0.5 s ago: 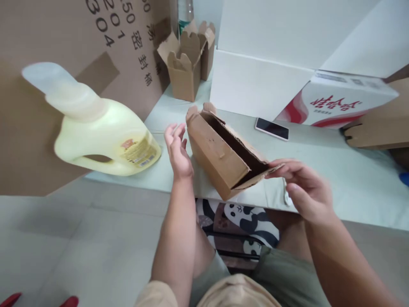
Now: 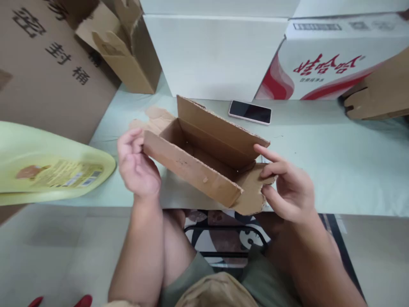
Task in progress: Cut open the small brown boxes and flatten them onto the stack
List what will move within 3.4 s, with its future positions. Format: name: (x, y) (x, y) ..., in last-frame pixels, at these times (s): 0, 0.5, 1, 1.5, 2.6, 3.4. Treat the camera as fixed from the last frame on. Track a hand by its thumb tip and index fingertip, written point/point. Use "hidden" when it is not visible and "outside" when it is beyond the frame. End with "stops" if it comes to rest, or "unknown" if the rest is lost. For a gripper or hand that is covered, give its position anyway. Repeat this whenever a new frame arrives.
small brown cardboard box: (203, 158) (200, 173) (242, 153) (243, 159) (215, 167) (220, 168)
left hand: (121, 152)/(135, 132) (128, 170)/(141, 172) (219, 145)/(201, 123) (217, 144)/(214, 135) unknown
right hand: (260, 183)/(259, 183) (256, 174)/(277, 135) (305, 154)/(280, 148) (288, 169)/(283, 153) (252, 190)/(242, 181) (262, 177)/(261, 164)

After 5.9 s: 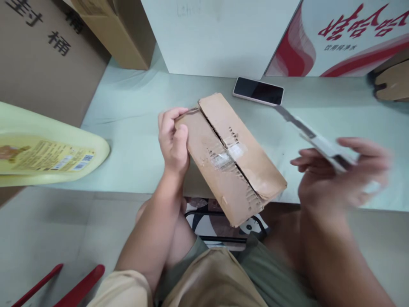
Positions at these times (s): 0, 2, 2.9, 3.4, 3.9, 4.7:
small brown cardboard box: (230, 158) (234, 112) (234, 121) (228, 136) (213, 129) (219, 107)
left hand: (183, 127)/(186, 114) (184, 120)/(181, 127) (178, 137)/(178, 139) unknown
right hand: (383, 162)/(329, 146) (255, 153)/(261, 147) (293, 133)/(290, 143) (297, 137)/(292, 144) (305, 135)/(283, 147) (266, 148)/(267, 156)

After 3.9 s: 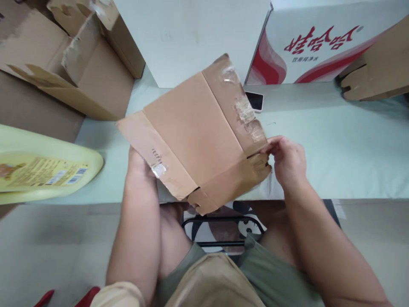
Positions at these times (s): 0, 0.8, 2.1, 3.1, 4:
small brown cardboard box: (198, 136) (202, 117) (365, 65) stops
small brown cardboard box: (83, 72) (83, 72) (83, 72) (41, 81) (176, 146)
left hand: (137, 119)/(161, 133) (149, 124)/(151, 119) (143, 123)/(148, 125) (96, 141)/(98, 147) (63, 152)/(148, 129)
right hand: (278, 136)/(264, 148) (245, 150)/(251, 158) (366, 97)/(368, 92) (75, 102)/(78, 105) (239, 152)/(259, 125)

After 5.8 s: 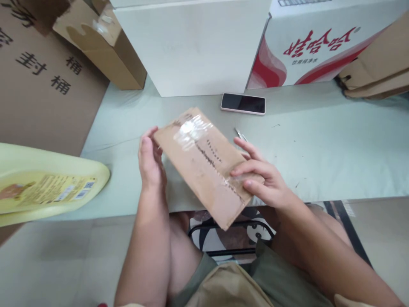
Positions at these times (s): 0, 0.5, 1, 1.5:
white utility knife: (243, 139) (249, 147) (260, 138) (296, 244)
left hand: (141, 134)/(157, 132) (167, 142)/(163, 139) (168, 140)/(164, 140) (168, 138)/(164, 139)
right hand: (240, 184)/(231, 180) (245, 158)/(248, 147) (258, 154)/(255, 140) (301, 253)/(286, 237)

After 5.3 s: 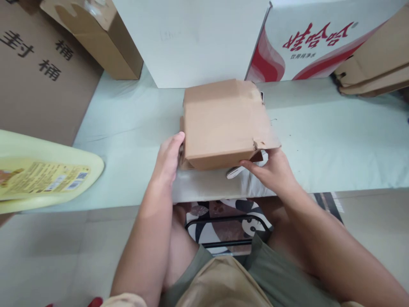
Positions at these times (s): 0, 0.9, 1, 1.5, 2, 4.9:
small brown cardboard box: (227, 124) (214, 128) (215, 131) (220, 146) (208, 149) hidden
left hand: (181, 129)/(183, 142) (156, 129)/(177, 126) (156, 129)/(176, 126) unknown
right hand: (238, 160)/(249, 150) (252, 147)/(256, 138) (257, 144)/(258, 139) (276, 137)/(269, 141) (280, 132)/(272, 137) unknown

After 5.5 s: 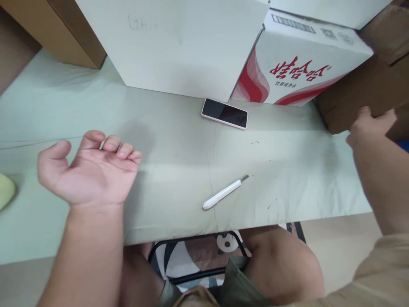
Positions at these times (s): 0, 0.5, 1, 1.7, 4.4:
small brown cardboard box: hidden (364, 80) (376, 79) stops
small brown cardboard box: (64, 31) (64, 31) (64, 31) (64, 31) (179, 179)
smartphone in a pale pink case: (225, 113) (225, 113) (225, 113) (225, 118) (221, 128)
left hand: (63, 143)/(92, 141) (59, 143)/(91, 142) (20, 146)/(62, 148) (14, 150)/(53, 166) (120, 153)/(126, 132)

